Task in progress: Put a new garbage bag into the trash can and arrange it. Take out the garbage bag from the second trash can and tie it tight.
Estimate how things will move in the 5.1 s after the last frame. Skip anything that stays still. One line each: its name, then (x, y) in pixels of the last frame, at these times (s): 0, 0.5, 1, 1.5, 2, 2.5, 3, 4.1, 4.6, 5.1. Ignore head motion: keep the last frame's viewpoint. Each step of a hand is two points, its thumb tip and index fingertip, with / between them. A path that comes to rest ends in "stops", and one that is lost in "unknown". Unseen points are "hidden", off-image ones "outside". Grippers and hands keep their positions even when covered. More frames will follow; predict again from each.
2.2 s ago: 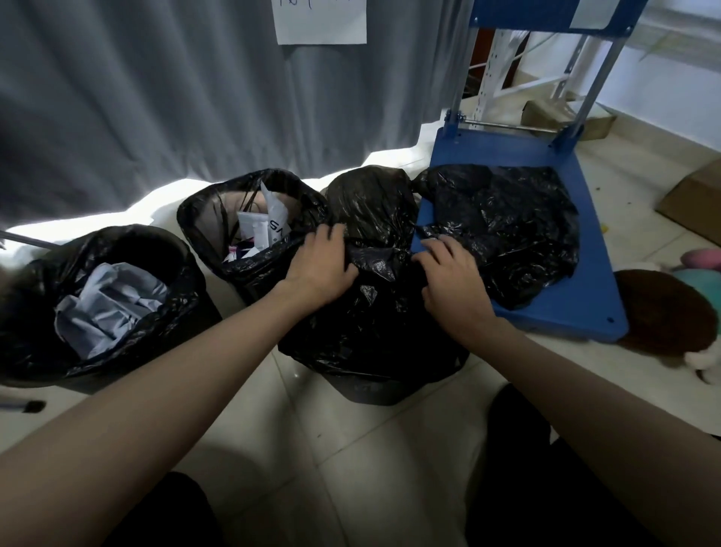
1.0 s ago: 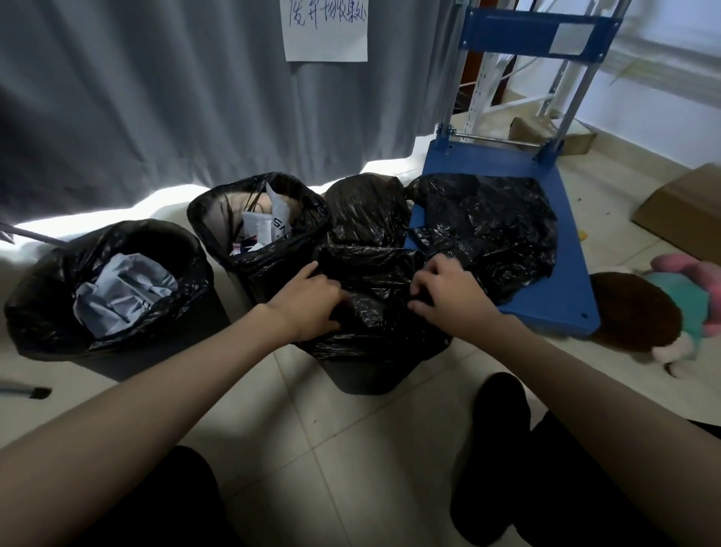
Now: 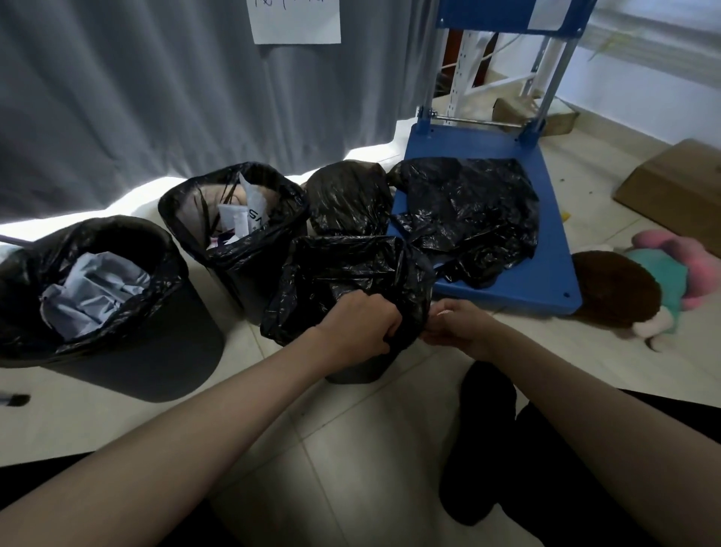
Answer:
rectangular dark gray trash can: (354, 367) (354, 367) (354, 367) (350, 352) (309, 394) (184, 504) outside outside outside outside
empty black garbage bag: (349, 282) (348, 285) (345, 281) (341, 302) (281, 357) (85, 518) outside outside outside outside
left hand: (389, 342)/(386, 332) (409, 341)/(400, 319) (405, 318)/(368, 309) (293, 320)/(273, 310) (234, 336)/(224, 303) (86, 463)/(49, 430) outside outside outside (37, 331)/outside
right hand: (426, 326)/(429, 318) (445, 265)/(439, 266) (399, 290)/(414, 258) (402, 301)/(407, 268) (360, 323)/(358, 290) (235, 372)/(230, 349) (87, 538)/(109, 429) outside (23, 313)/(28, 309) (139, 290)/(170, 265)

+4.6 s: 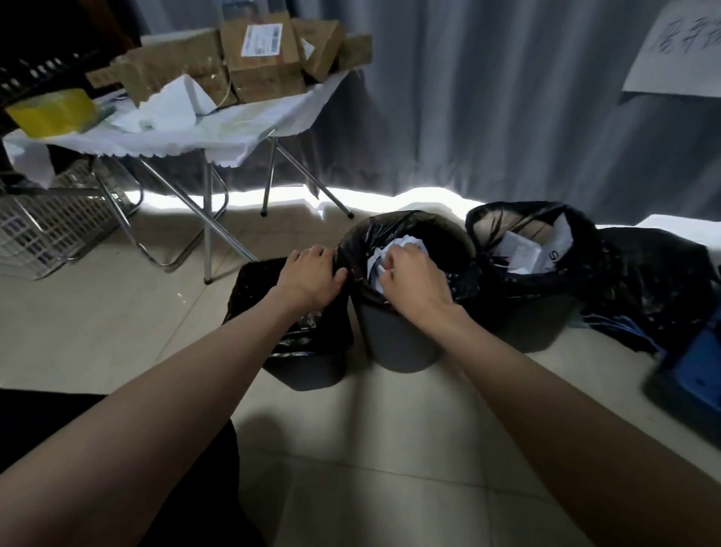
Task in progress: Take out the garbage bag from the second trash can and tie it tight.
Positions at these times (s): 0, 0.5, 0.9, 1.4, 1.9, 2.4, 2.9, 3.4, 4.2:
round gray trash can with white rim: (400, 318) (407, 319) (412, 330) (470, 418) (595, 466) (579, 460) (571, 462) stops
filled black garbage bag with blue drawstring: (403, 255) (406, 262) (414, 274) (485, 353) (645, 405) (627, 408) (629, 406) stops
left hand: (344, 267)/(331, 254) (376, 279)/(358, 259) (368, 286)/(350, 252) (411, 322)/(405, 307) (567, 331)/(559, 315) (604, 323)/(603, 299) (636, 323)/(660, 302) (619, 295)/(629, 295) (650, 325)/(645, 315)
right hand: (391, 268)/(390, 265) (448, 282)/(475, 272) (459, 289)/(492, 274) (569, 369)/(595, 344) outside outside outside outside outside

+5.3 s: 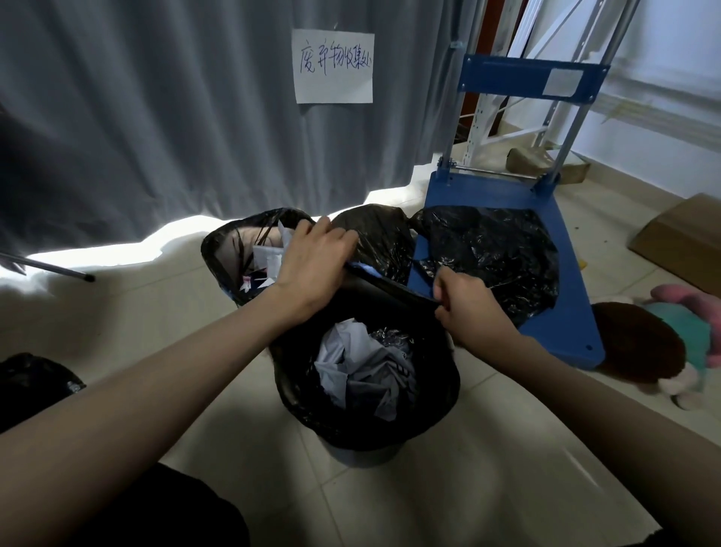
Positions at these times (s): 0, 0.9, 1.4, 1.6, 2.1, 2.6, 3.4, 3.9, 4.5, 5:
filled black garbage bag with blue drawstring: (365, 359) (361, 353) (366, 362) (358, 343) (361, 349) (356, 351) (367, 351) (364, 356) stops
left hand: (339, 261)/(343, 254) (290, 266)/(279, 246) (377, 353)/(361, 337) (415, 434)/(379, 395) (369, 389)/(365, 394) (362, 392)/(363, 377) (337, 398)/(341, 365) (305, 356)/(306, 351) (265, 314)/(277, 322) (385, 374)/(381, 373)
right hand: (447, 307)/(441, 299) (428, 303)/(449, 295) (455, 332)/(468, 316) (461, 327)/(472, 311) (426, 389)/(404, 378) (406, 354)/(417, 374) (414, 365)/(427, 373) (420, 381)/(427, 386) (397, 394)/(403, 386) (393, 396)/(401, 386)

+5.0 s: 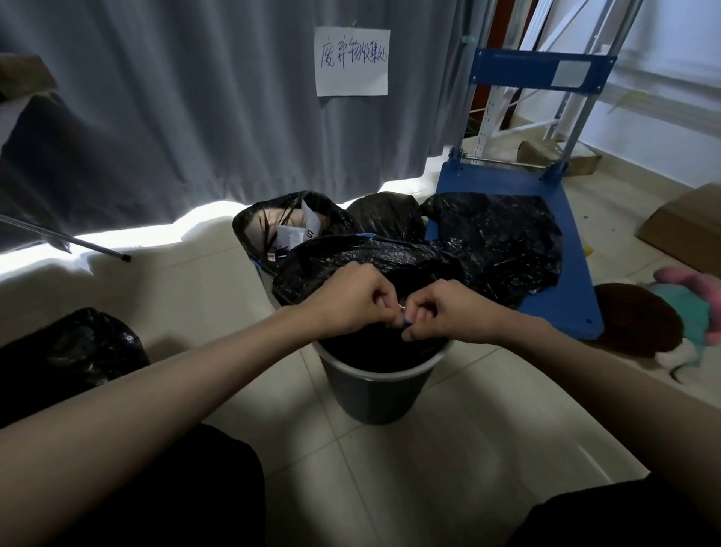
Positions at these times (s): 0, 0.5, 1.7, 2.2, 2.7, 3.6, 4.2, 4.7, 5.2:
filled black garbage bag with blue drawstring: (377, 302) (376, 316) (382, 313) (382, 316) (373, 317) (376, 314) (380, 308) stops
left hand: (398, 319)/(395, 317) (386, 254)/(387, 258) (315, 332)/(315, 320) (386, 284)/(383, 280) (366, 253)/(353, 270) (349, 187)/(365, 209) (382, 234)/(387, 214) (381, 227)/(377, 228) (362, 191)/(361, 194)
right hand: (404, 338)/(411, 329) (411, 341)/(431, 331) (392, 268)/(384, 274) (379, 254)/(368, 244) (401, 324)/(414, 317) (395, 273)/(407, 266) (403, 257)/(397, 250) (387, 247)/(389, 241) (384, 253)/(389, 251)

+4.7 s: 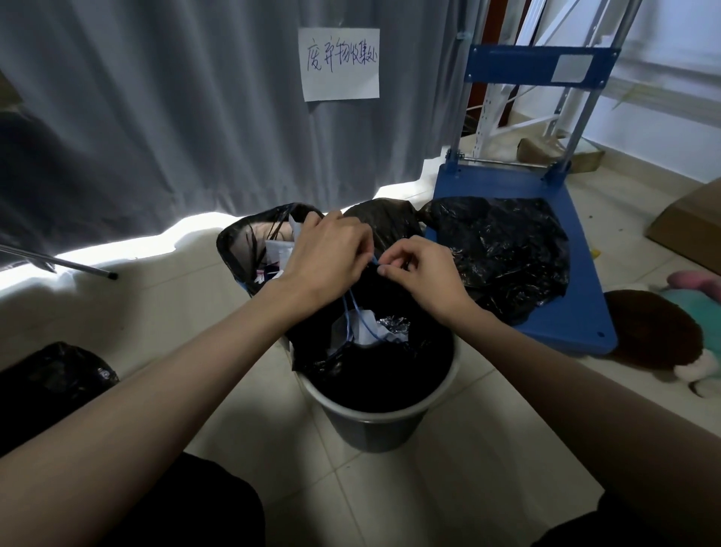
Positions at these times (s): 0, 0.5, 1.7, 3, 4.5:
left hand: (371, 249)/(367, 251) (348, 211)/(347, 215) (382, 262)/(368, 263) (387, 255)/(378, 252) (347, 249)/(351, 229)
right hand: (379, 270)/(381, 263) (376, 274)/(381, 273) (374, 239)/(365, 238) (368, 224)/(365, 226) (354, 256)/(350, 281)

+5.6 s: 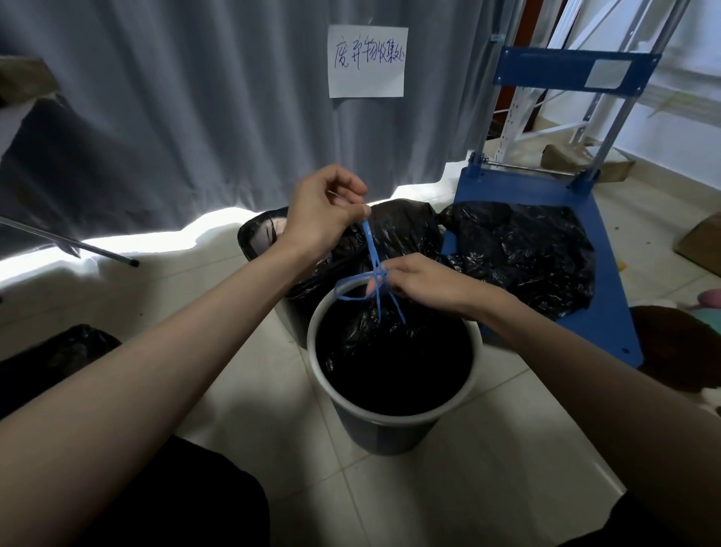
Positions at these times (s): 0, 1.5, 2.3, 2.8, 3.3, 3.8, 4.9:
left hand: (367, 215)/(363, 194) (415, 280)/(394, 283) (405, 275)/(401, 277) (380, 259)/(388, 268) (365, 283)/(358, 286) (347, 292)/(339, 295) (386, 270)/(387, 269)
right hand: (385, 272)/(371, 292) (401, 255)/(396, 262) (404, 254)/(404, 264) (381, 270)/(382, 277) (421, 277)/(419, 289) (424, 305)/(443, 305) (403, 277)/(394, 284)

